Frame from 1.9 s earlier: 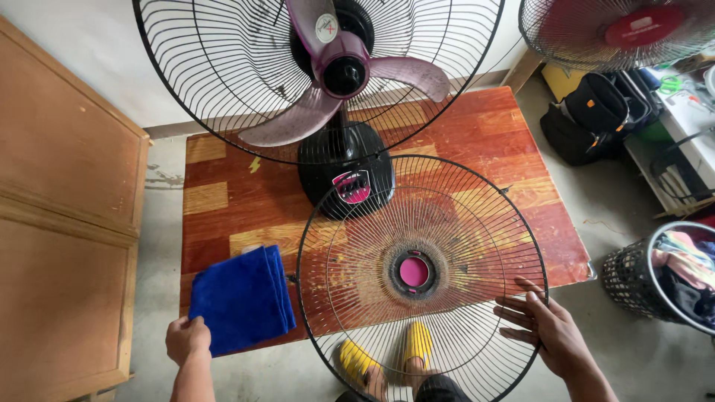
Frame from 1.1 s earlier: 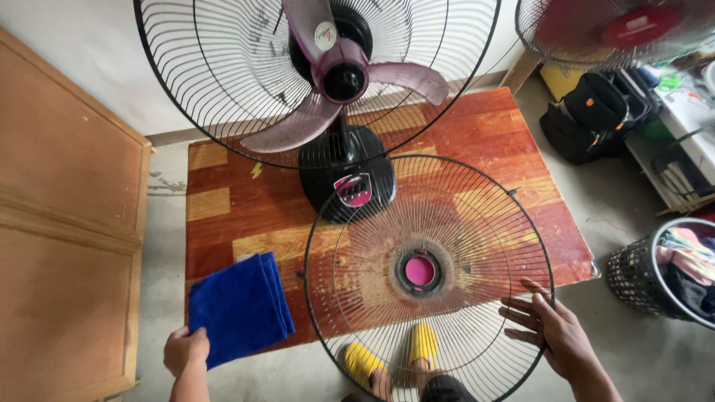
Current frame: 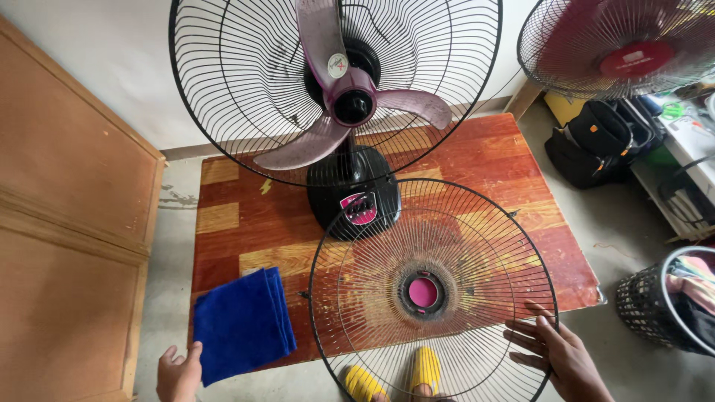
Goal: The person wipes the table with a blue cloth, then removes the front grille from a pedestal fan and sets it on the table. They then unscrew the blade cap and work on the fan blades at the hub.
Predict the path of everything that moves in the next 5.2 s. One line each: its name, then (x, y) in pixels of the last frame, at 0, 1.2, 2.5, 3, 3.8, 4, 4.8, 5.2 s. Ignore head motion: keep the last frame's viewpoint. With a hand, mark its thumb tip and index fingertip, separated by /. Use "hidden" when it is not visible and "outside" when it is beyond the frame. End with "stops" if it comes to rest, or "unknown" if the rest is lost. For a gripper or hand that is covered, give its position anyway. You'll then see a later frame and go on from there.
round wire front grille with pink badge: (422, 293) (449, 283) (507, 243) (511, 237) (507, 239) (507, 240) (514, 238) (502, 240)
left hand: (202, 333)/(171, 341) (350, 300)/(353, 287) (426, 232)/(428, 235) (435, 225)/(433, 228) (432, 231)/(430, 232) (432, 233)/(428, 231) (409, 228)/(400, 232) (333, 211)/(329, 210)
right hand: (542, 317)/(525, 306) (567, 321)/(551, 309) (617, 274)/(599, 265) (616, 265)/(600, 257) (610, 266)/(594, 259) (607, 269)/(594, 261) (624, 251)/(612, 257) (628, 218)/(659, 213)

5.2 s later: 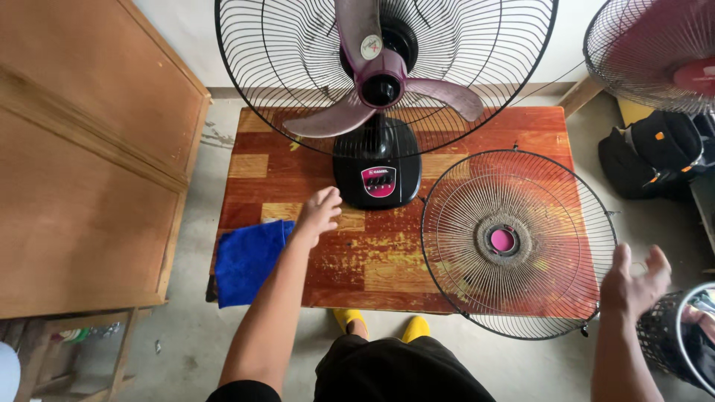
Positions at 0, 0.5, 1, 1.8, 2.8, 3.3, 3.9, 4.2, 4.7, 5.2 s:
black electric fan with rear guard: (378, 105) (378, 105) (371, 74) (375, 82) stops
left hand: (339, 186)/(337, 183) (310, 154)/(306, 140) (297, 140)/(299, 130) (290, 131)/(298, 129) (359, 145)/(376, 154) (370, 93)/(395, 115) (374, 88)/(397, 114) (372, 90)/(391, 116) (368, 89)/(391, 111) (362, 95)/(392, 106)
right hand: (621, 246)/(656, 247) (517, 128)/(531, 109) (491, 94)/(501, 72) (494, 108)/(495, 93) outside (391, 67)/(388, 41) (386, 78)/(381, 46) stops

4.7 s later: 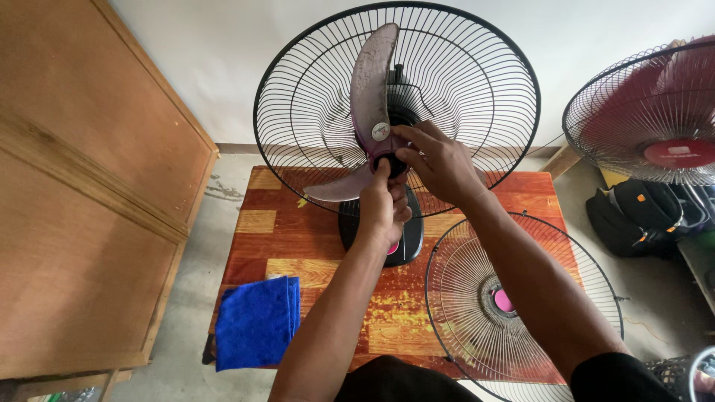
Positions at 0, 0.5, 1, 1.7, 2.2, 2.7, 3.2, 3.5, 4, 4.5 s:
black electric fan with rear guard: (389, 151) (389, 151) (389, 151) (389, 151) (389, 151) (389, 151) (389, 151) (378, 145) (370, 142) (368, 141)
left hand: (381, 159)/(402, 179) (376, 164)/(403, 175) (379, 160)/(406, 182) (388, 158)/(397, 185) (385, 157)/(401, 175) (386, 158)/(405, 182) (372, 138)/(351, 125) (377, 148)/(367, 132) (364, 148)/(368, 142) (366, 146)/(371, 138)
right hand: (400, 153)/(398, 127) (398, 153)/(397, 127) (400, 152)/(399, 126) (399, 152)/(397, 126) (401, 152)/(399, 127) (403, 152)/(401, 126) (401, 151)/(399, 122) (395, 149)/(406, 115) (390, 179)/(371, 192) (395, 163)/(367, 182)

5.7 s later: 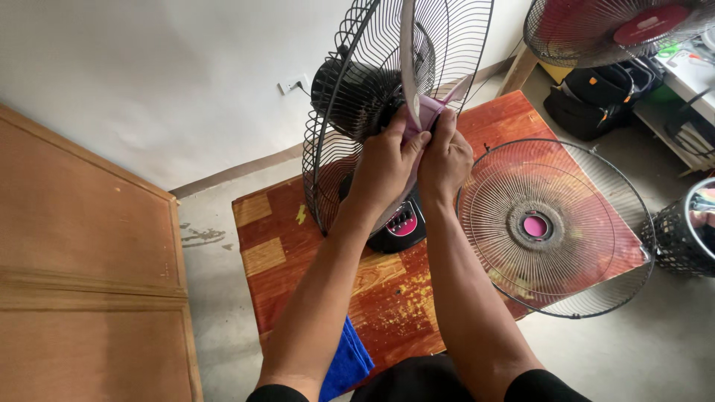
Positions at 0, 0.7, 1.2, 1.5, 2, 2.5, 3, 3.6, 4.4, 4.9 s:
black electric fan with rear guard: (378, 125) (382, 123) (383, 121) (383, 122) (384, 121) (383, 121) (384, 121) (383, 123) (420, 118) (426, 117)
purple three-blade propeller: (423, 116) (428, 115) (426, 114) (429, 114) (427, 112) (429, 112) (429, 111) (430, 113) (453, 110) (458, 109)
black blade cap: (439, 125) (439, 128) (438, 127) (444, 124) (443, 124) (442, 122) (440, 125) (443, 123) (467, 119) (469, 119)
left hand: (426, 131)/(411, 104) (429, 132)/(419, 104) (429, 131)/(415, 102) (428, 132)/(417, 107) (428, 123)/(415, 98) (427, 118)/(418, 102) (426, 124)/(408, 101) (426, 123)/(412, 99) (449, 117)/(428, 98) (456, 116)/(435, 97)
right hand: (451, 110)/(427, 125) (445, 117)/(436, 133) (449, 115)/(433, 128) (436, 122)/(454, 124) (430, 127)/(451, 123) (438, 120)/(446, 130) (452, 108)/(427, 118) (440, 129)/(452, 130) (452, 135)/(469, 128) (494, 275)/(516, 222)

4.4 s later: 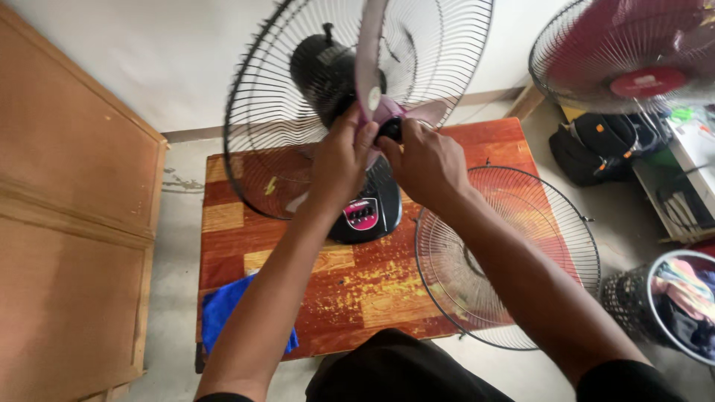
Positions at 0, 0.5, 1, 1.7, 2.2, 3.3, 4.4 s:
right hand: (380, 142)/(401, 140) (408, 288)/(446, 244) (425, 298)/(421, 266) (413, 293)/(430, 259) (407, 175)/(416, 161) (382, 142)/(409, 138) (392, 146)/(419, 126)

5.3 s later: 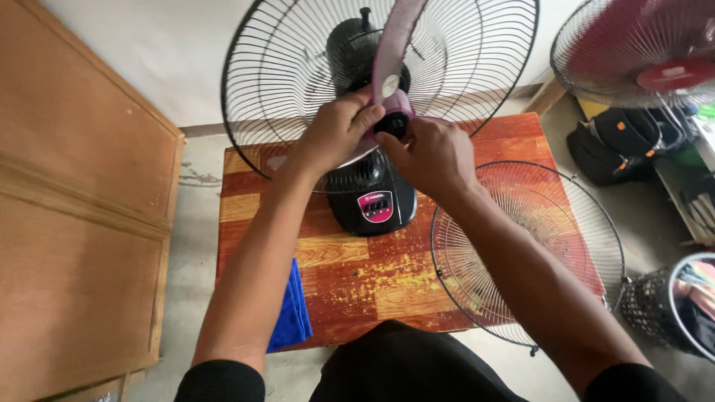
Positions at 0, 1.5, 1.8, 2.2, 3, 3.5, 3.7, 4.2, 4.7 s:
right hand: (380, 138)/(408, 146) (389, 121)/(387, 152) (388, 124)/(391, 157) (385, 140)/(410, 147) (386, 127)/(407, 158) (391, 120)/(394, 156) (396, 119)/(393, 155) (391, 135)/(410, 152) (385, 135)/(415, 144)

